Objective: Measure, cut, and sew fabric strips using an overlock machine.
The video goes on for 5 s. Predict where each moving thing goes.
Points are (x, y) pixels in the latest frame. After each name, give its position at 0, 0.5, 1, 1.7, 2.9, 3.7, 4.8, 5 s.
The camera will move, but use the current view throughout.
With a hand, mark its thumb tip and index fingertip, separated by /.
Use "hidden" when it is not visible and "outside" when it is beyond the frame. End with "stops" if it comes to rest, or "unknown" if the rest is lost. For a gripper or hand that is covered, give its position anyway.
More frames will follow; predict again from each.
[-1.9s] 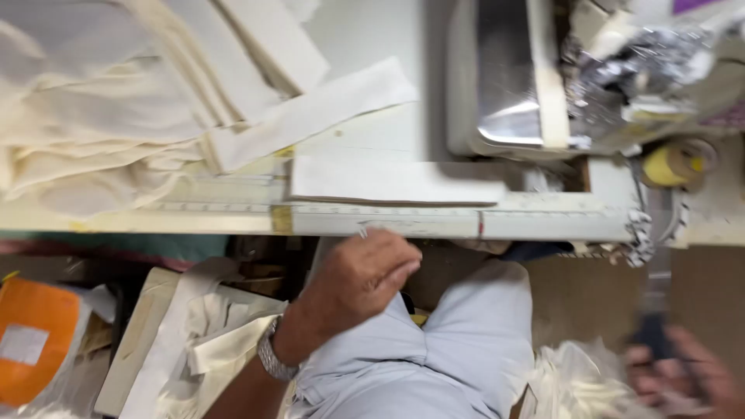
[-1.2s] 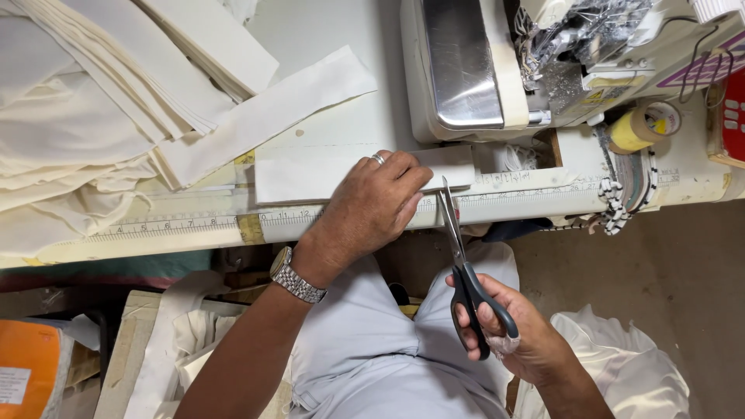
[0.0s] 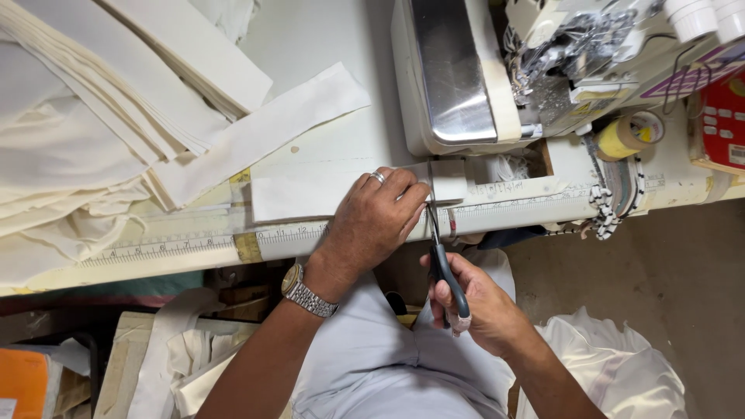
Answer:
black-handled scissors: (440, 256) (438, 254) (430, 265) (694, 233) hidden (689, 159) stops
white fabric strip: (338, 191) (338, 191) (338, 191) (338, 191) (339, 205) (540, 128) (479, 49) (479, 49)
white fabric strip: hidden hidden hidden hidden hidden (449, 211) (449, 211) (346, 216)
left hand: (419, 199)/(421, 189) (426, 214)/(429, 204) (443, 228)/(437, 212) (424, 225)/(430, 213) (252, 207)/(243, 201) (448, 89)/(472, 72) (260, 183)/(244, 156) (243, 218)/(237, 215)
right hand: (437, 285)/(423, 264) (441, 278)/(420, 262) (422, 295)/(419, 261) (694, 275)/(721, 243) (419, 212)/(423, 205) (561, 141)/(568, 116) (532, 194)/(542, 187) (424, 216)/(427, 212)

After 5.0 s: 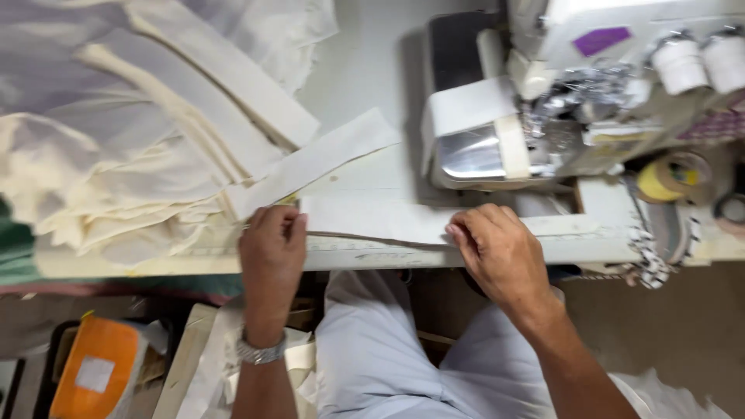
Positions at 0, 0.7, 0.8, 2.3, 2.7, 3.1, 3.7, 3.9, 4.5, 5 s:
white fabric strip: (378, 220) (413, 201) (449, 166) (487, 105) (487, 105) hidden hidden hidden hidden hidden
white fabric strip: hidden hidden (402, 220) (380, 217) (445, 208) (548, 165) (547, 149) (514, 115) (478, 117) (478, 117)
white fabric strip: hidden hidden hidden hidden hidden (365, 211) (365, 211) (365, 211) (377, 220) (427, 184)
left hand: (304, 219)/(300, 216) (335, 207)/(326, 196) (320, 132)/(312, 117) (309, 212)/(306, 207) (383, 226)/(379, 211) (525, 166)/(563, 143) (535, 143)/(539, 138) (517, 149)/(530, 126) (312, 215)/(308, 210) (318, 139)/(308, 124)
right hand: (451, 229)/(454, 226) (493, 234)/(492, 217) (552, 218)/(556, 202) (452, 230)/(459, 222) (496, 234)/(496, 217) (580, 171)/(591, 148) (595, 150)/(610, 142) (602, 150)/(623, 149) (453, 230)/(457, 222) (528, 221)/(528, 206)

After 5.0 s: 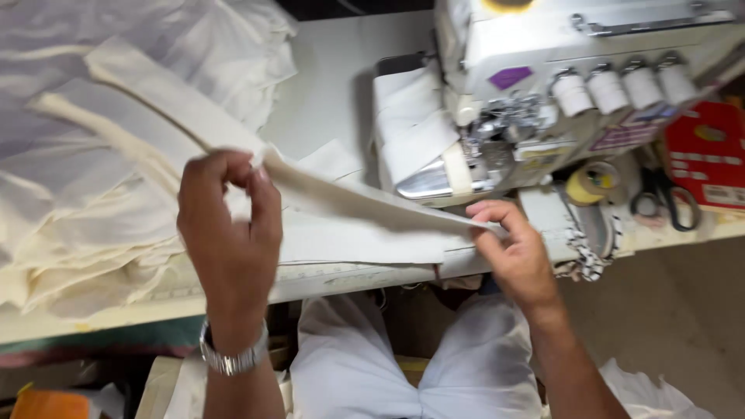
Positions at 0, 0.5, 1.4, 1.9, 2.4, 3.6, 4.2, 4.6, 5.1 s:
white fabric strip: (375, 207) (488, 176) (413, 146) (413, 146) hidden hidden hidden hidden hidden
white fabric strip: (349, 242) (349, 242) (346, 242) (413, 265) (482, 180) (408, 139) stops
white fabric strip: hidden hidden hidden (319, 240) (319, 240) (345, 243) (340, 242) (341, 243) (372, 262)
left hand: (274, 178)/(263, 165) (459, 177)/(468, 166) (273, 253)/(261, 247) (444, 328)/(441, 325) (441, 181)/(461, 158) (271, 253)/(259, 246) (276, 249)/(269, 246) (277, 246)/(269, 245) (348, 302)/(340, 288)
right hand: (473, 232)/(471, 219) (513, 177)/(529, 153) (423, 239)/(421, 234) (424, 253)/(412, 215) (499, 190)/(509, 166) (419, 239)/(417, 232) (408, 247)/(414, 243) (410, 245)/(416, 241) (412, 246)/(410, 228)

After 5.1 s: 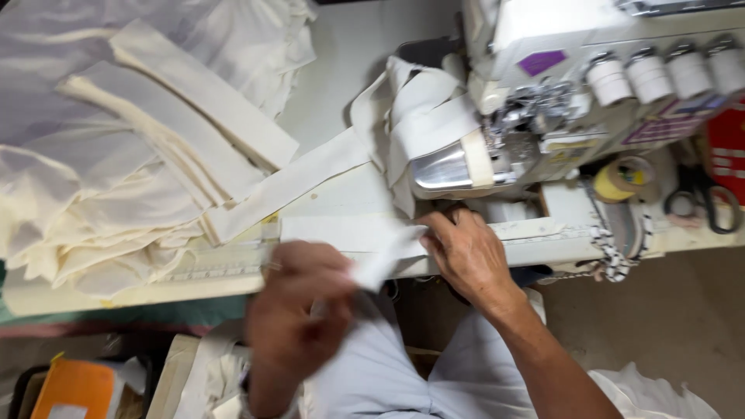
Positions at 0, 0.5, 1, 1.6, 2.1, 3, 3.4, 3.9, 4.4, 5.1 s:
white fabric strip: (387, 256) (497, 172) (490, 155) (426, 140) hidden hidden hidden hidden hidden hidden
white fabric strip: (332, 232) (332, 232) (332, 232) (353, 241) (513, 183) (433, 105) hidden hidden hidden hidden
bundle of cream fabric strips: (291, 182) (291, 182) (291, 182) (291, 182) (291, 182) (291, 182) (291, 182) (282, 186) (421, 295) (479, 281)
left hand: (363, 295)/(354, 280) (474, 181)/(494, 165) (470, 159)/(483, 146) (396, 231)/(388, 227) (480, 175)/(493, 175) (450, 145)/(438, 127) (315, 172)/(294, 146) (234, 230)/(216, 242) (420, 326)/(423, 258) (472, 317)/(475, 291)
right hand: (427, 241)/(425, 222) (526, 170)/(534, 155) (528, 151)/(546, 149) (424, 243)/(429, 225) (522, 182)/(532, 169) (538, 198)/(558, 187) (502, 273)/(510, 258) (410, 317)/(407, 303) (432, 312)/(415, 265) (477, 299)/(482, 297)

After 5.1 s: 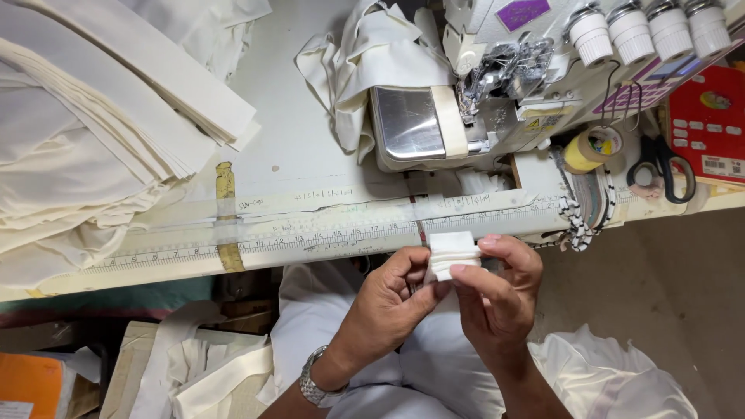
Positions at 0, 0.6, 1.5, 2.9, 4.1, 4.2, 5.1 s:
bundle of cream fabric strips: (453, 256) (461, 261) (457, 258) (461, 268) (465, 281) (464, 280) (450, 280)
left hand: (444, 293)/(448, 266) (446, 273)/(460, 254) (447, 287)/(456, 270) (447, 298)/(457, 276) (442, 302)/(459, 277) (443, 303)/(457, 278) (431, 276)/(448, 265)
right hand: (449, 274)/(455, 273) (463, 304)/(464, 296) (463, 280)/(471, 261) (471, 276)/(480, 278) (474, 296)/(475, 272) (472, 298)/(479, 282) (453, 294)/(460, 282)

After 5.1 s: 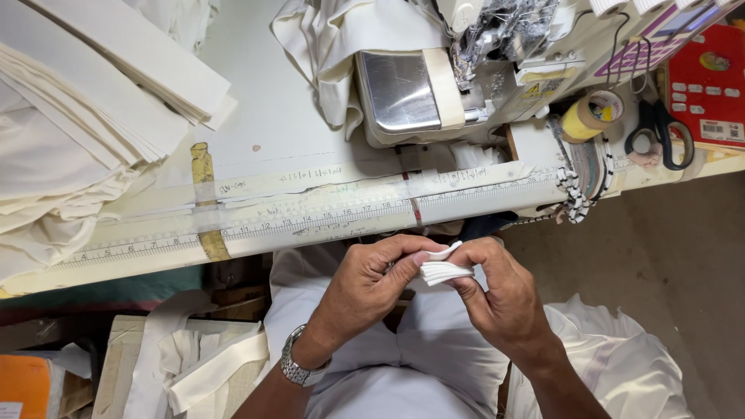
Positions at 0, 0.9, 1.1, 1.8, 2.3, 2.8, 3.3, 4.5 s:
bundle of cream fabric strips: (445, 267) (455, 264) (517, 236) (522, 162) (505, 166) (575, 157) (537, 172) (404, 192)
left hand: (424, 262)/(441, 250) (441, 286)/(456, 249) (492, 262)/(500, 226) (485, 181)/(478, 157) (500, 170)/(514, 117) (545, 190)/(558, 138) (514, 154)/(539, 107) (281, 150)/(225, 116)
right hand: (446, 279)/(454, 267) (455, 271)/(461, 249) (437, 260)/(440, 236) (434, 226)/(431, 198) (484, 234)/(471, 190) (473, 225)/(482, 205) (522, 250)/(524, 241) (493, 231)/(477, 207)

